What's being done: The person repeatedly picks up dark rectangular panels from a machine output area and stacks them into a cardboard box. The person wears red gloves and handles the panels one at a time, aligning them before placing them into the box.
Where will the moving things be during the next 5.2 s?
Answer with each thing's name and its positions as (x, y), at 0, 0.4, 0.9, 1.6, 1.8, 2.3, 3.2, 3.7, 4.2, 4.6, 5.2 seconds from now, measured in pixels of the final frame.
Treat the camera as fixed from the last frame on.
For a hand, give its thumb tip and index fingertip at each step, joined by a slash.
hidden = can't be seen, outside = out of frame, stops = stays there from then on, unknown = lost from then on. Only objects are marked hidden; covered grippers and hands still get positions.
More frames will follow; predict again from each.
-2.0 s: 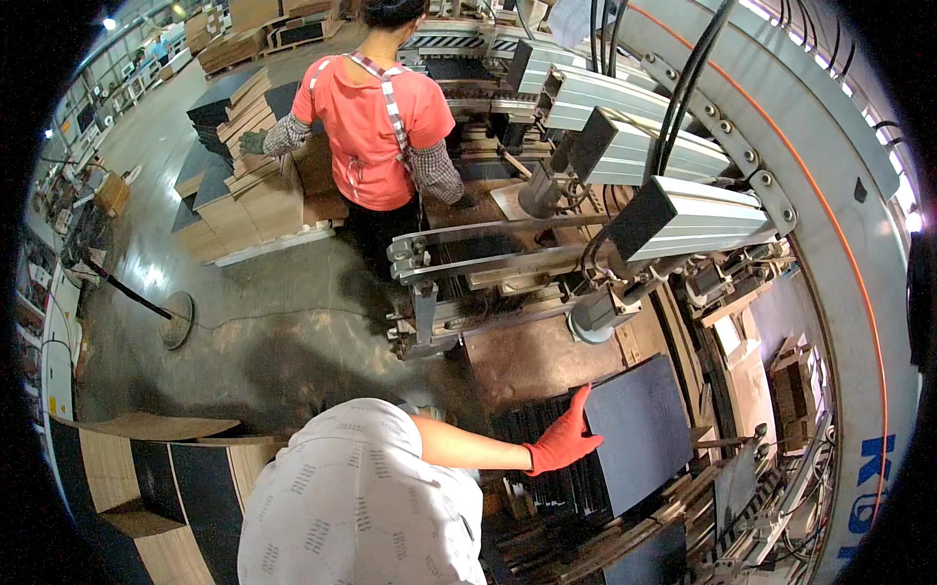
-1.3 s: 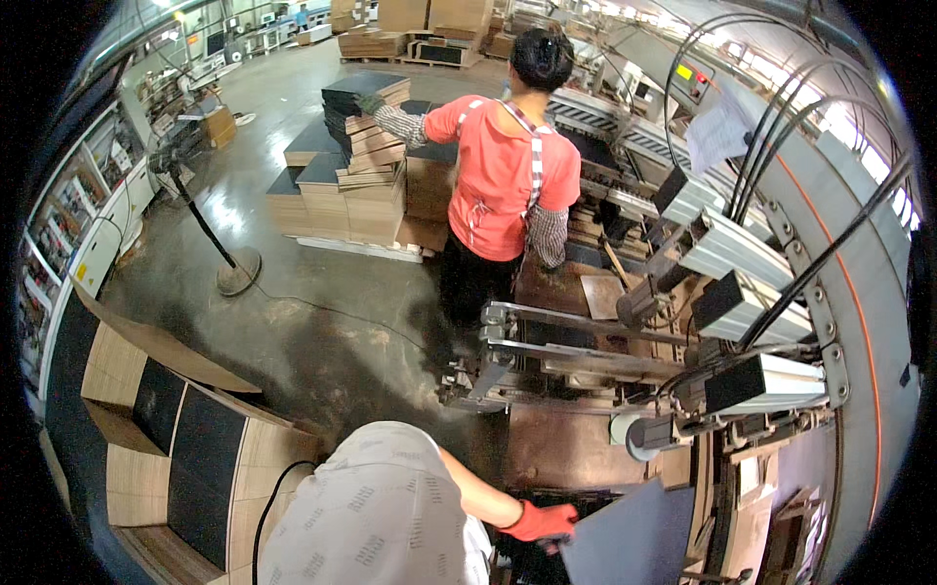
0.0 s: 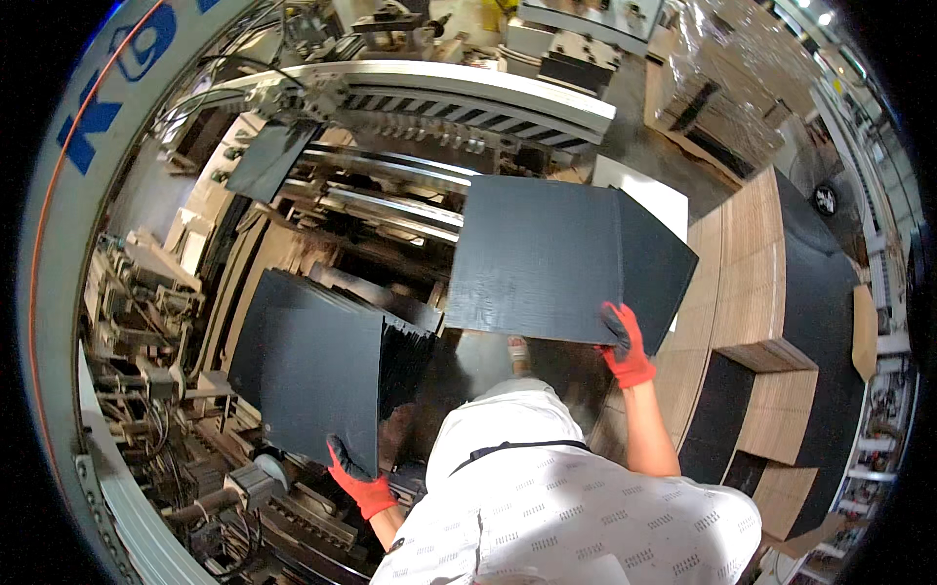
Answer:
black wood-grain panel: (536, 260) (629, 271) (621, 248) stops
black wood-grain panel: (322, 374) (387, 278) (419, 207) (391, 196) (385, 187) (390, 177) (386, 183) (380, 181) (388, 179) stops
left hand: (355, 447)/(335, 433) (365, 351)/(358, 338) (415, 240)/(406, 244) (387, 232)/(383, 240) (379, 223)/(378, 228) (380, 214)/(379, 217) (374, 218)/(375, 231) (382, 212)/(376, 219) (366, 418)/(333, 438) (324, 417)/(311, 428) (345, 401)/(344, 407)
right hand: (607, 325)/(606, 305) (660, 344)/(658, 334) (507, 262)/(514, 246) (432, 240)/(447, 206) (427, 231)/(438, 197) (435, 231)/(442, 186) (433, 232)/(441, 190) (431, 226)/(435, 185) (438, 223)/(443, 176) (440, 219)/(441, 174) (420, 208)/(416, 215)

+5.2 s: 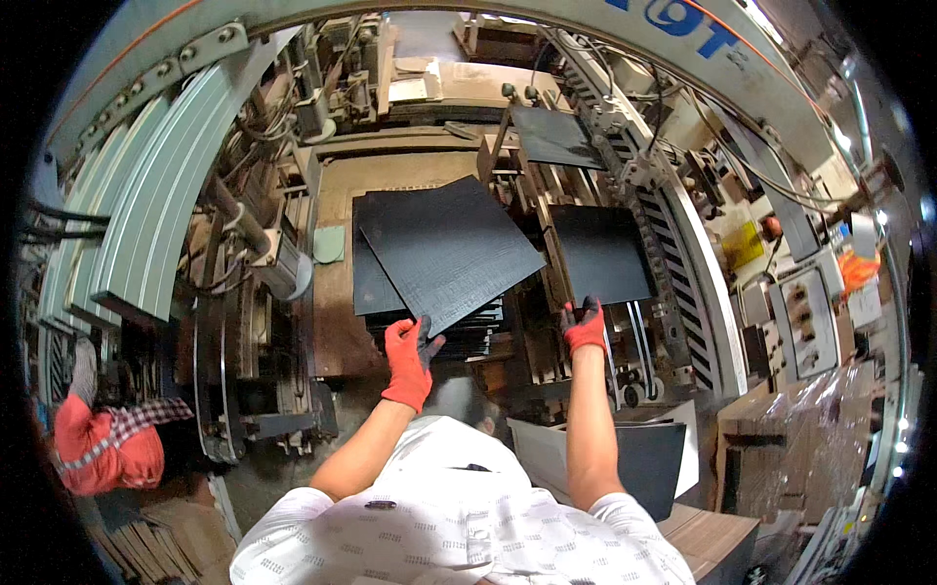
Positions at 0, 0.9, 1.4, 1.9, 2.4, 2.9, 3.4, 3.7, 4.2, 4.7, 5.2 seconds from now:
black wood-grain panel: (602, 254) (624, 415) (629, 476) (650, 473) (650, 473) (650, 473) (650, 473) (650, 473) (650, 473) (650, 473) (638, 486)
black wood-grain panel: (447, 252) (466, 302) (595, 308) (601, 264) (605, 260) (609, 258) (607, 259) (618, 262) (607, 256) (617, 265) (617, 265)
left hand: (420, 322)/(409, 321) (397, 337)/(400, 323) (556, 327)/(548, 314) (576, 277)/(568, 274) (580, 275)/(568, 275) (579, 270)/(570, 272) (575, 271)/(565, 273) (585, 273)/(576, 275) (572, 265)/(564, 271) (587, 426)/(578, 431) (602, 445)/(605, 421)
right hand: (593, 297)/(586, 297) (583, 486)/(604, 471) (604, 533)/(599, 544) (611, 334)/(624, 335) (608, 300)/(601, 319) (612, 295)/(604, 313) (610, 296)/(603, 315) (613, 299)/(605, 317) (603, 339)/(619, 337) (576, 503)/(569, 507) (579, 489)/(563, 480)

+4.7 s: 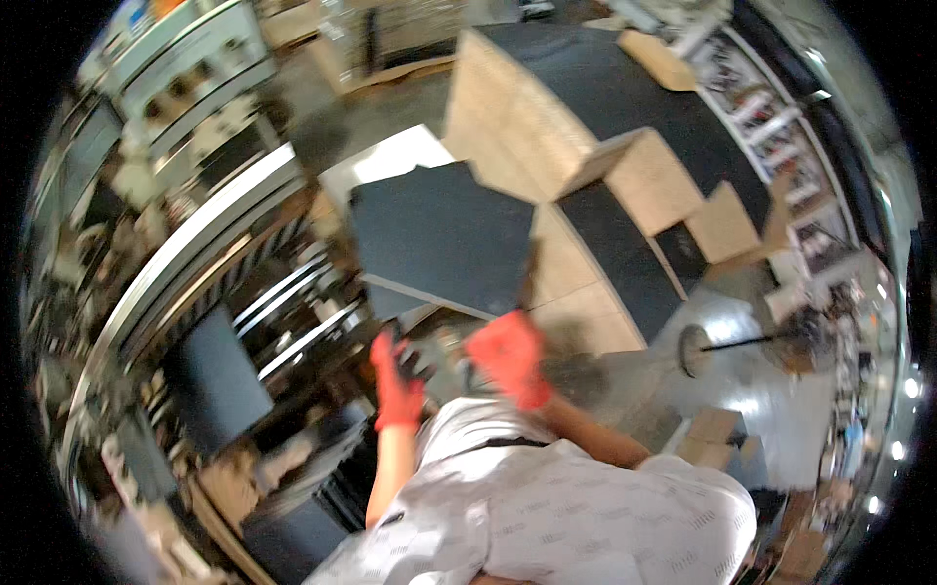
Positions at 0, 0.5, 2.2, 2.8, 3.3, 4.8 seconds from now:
bundle of black drilled panels: (442, 241) (442, 241) (470, 218) (478, 207) (439, 131) (454, 177)
left hand: (385, 345)/(393, 335) (398, 304)/(370, 302) (417, 188)/(387, 204) (431, 221)/(422, 232) (376, 161)/(355, 148) (340, 163)/(363, 153)
right hand: (479, 340)/(486, 342) (457, 311)/(453, 331) (530, 240)/(515, 233) (560, 202)/(545, 205) (476, 167)/(486, 111) (490, 226)/(551, 201)

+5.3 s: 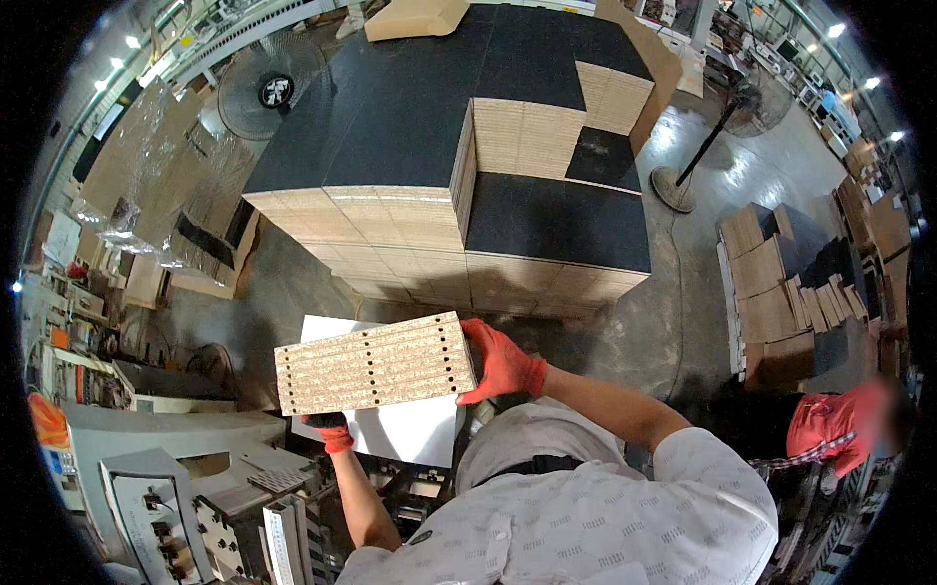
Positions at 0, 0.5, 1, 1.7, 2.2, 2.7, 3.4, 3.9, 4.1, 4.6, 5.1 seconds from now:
bundle of black drilled panels: (375, 364) (442, 323) (563, 250) (541, 200) (527, 204) (520, 209) stops
left hand: (315, 400)/(311, 381) (356, 360)/(350, 342) (502, 246)/(492, 238) (497, 229)/(467, 235) (474, 234)/(473, 245) (492, 297)/(484, 289) (633, 480)/(630, 482) (597, 451)/(593, 451) (618, 529)/(613, 535) outside (641, 583)/outside
right hand: (463, 399)/(453, 326) (519, 343)/(513, 281) (606, 243)/(596, 241) (591, 219)/(578, 221) (562, 211)/(551, 216) (559, 190)/(547, 199) (564, 209)/(551, 231) (517, 318)/(522, 328) (488, 252)/(503, 255) (474, 561)/(484, 562) (404, 574)/(410, 571)

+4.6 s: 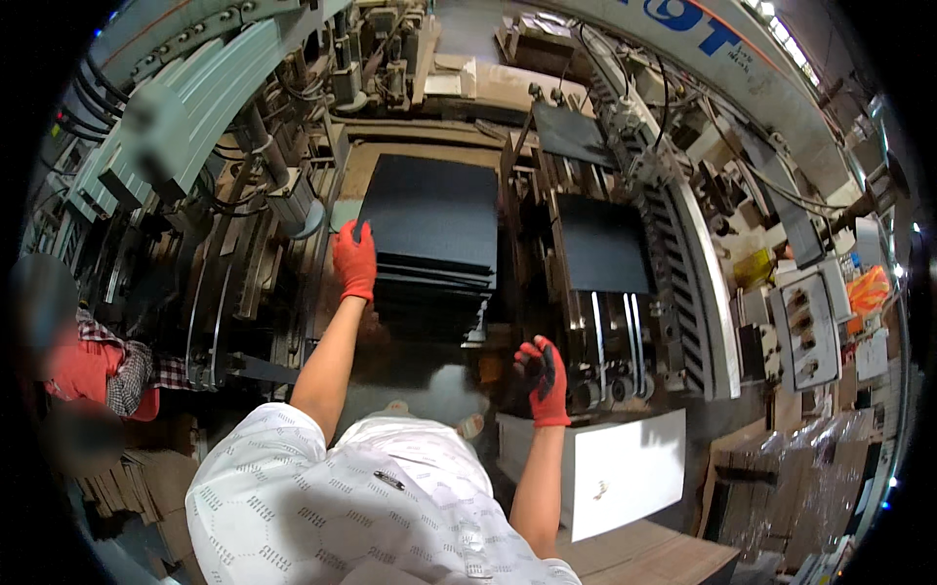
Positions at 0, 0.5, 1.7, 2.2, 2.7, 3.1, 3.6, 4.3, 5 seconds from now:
black wood-grain panel: (603, 244) (603, 248) (599, 271) (597, 296) (587, 318) (602, 442) (606, 486) (629, 463) (629, 463)
black wood-grain panel: (429, 211) (402, 236) (395, 245) (397, 234) (401, 248) (413, 241) (419, 243) (594, 261) (596, 246)
left hand: (368, 226)/(354, 221) (350, 287)/(343, 271) (385, 221)/(364, 193) (357, 269)/(327, 245) (341, 297)/(343, 267) (339, 298)/(345, 266) (353, 261)/(355, 257) (563, 271)/(555, 275) (570, 255)/(559, 255)
right hand: (554, 346)/(538, 340) (585, 289)/(578, 292) (602, 312)/(600, 312) (591, 339)/(591, 334) (571, 378)/(582, 368) (570, 507)/(577, 505) (576, 539)/(577, 547) (596, 308)/(595, 320) (605, 288)/(596, 303)

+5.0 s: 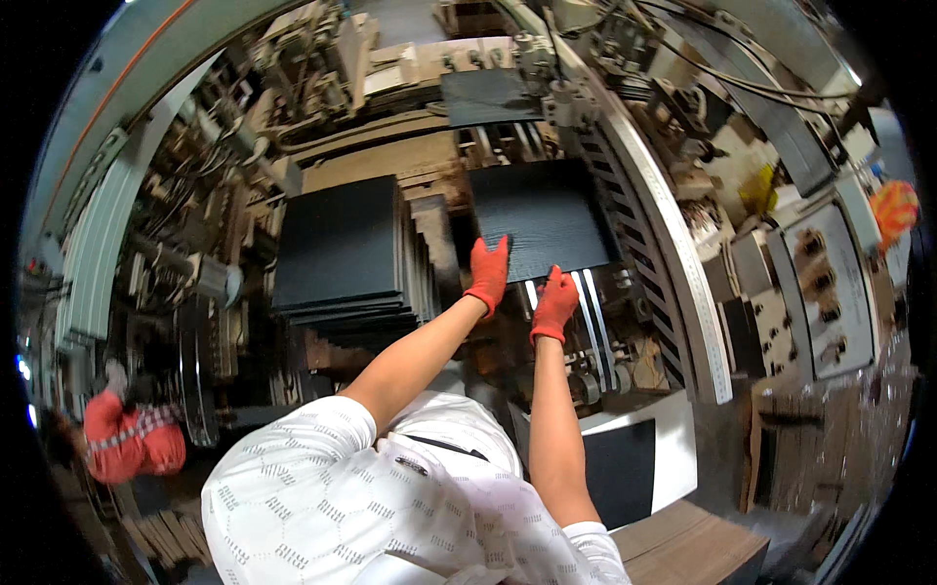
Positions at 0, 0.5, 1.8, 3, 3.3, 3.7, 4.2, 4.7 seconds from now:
black wood-grain panel: (539, 216) (541, 217) (562, 216) (564, 231) (537, 319) (580, 461) (593, 473) (610, 471)
black wood-grain panel: (337, 243) (337, 243) (355, 244) (327, 291) (326, 297) (452, 265) (541, 248) (546, 217)
left hand: (507, 236)/(499, 237) (508, 236)/(496, 239) (295, 261)/(288, 264) (276, 327)/(279, 316) (274, 325)/(276, 311) (373, 277)/(381, 260) (503, 265)/(489, 268) (518, 240)/(509, 239)
right hand: (558, 265)/(551, 285) (558, 264)/(551, 283) (582, 270)/(586, 278) (547, 282)/(545, 275) (538, 397)/(543, 385) (514, 523)/(536, 517) (580, 523)/(583, 538) (557, 277)/(559, 289)

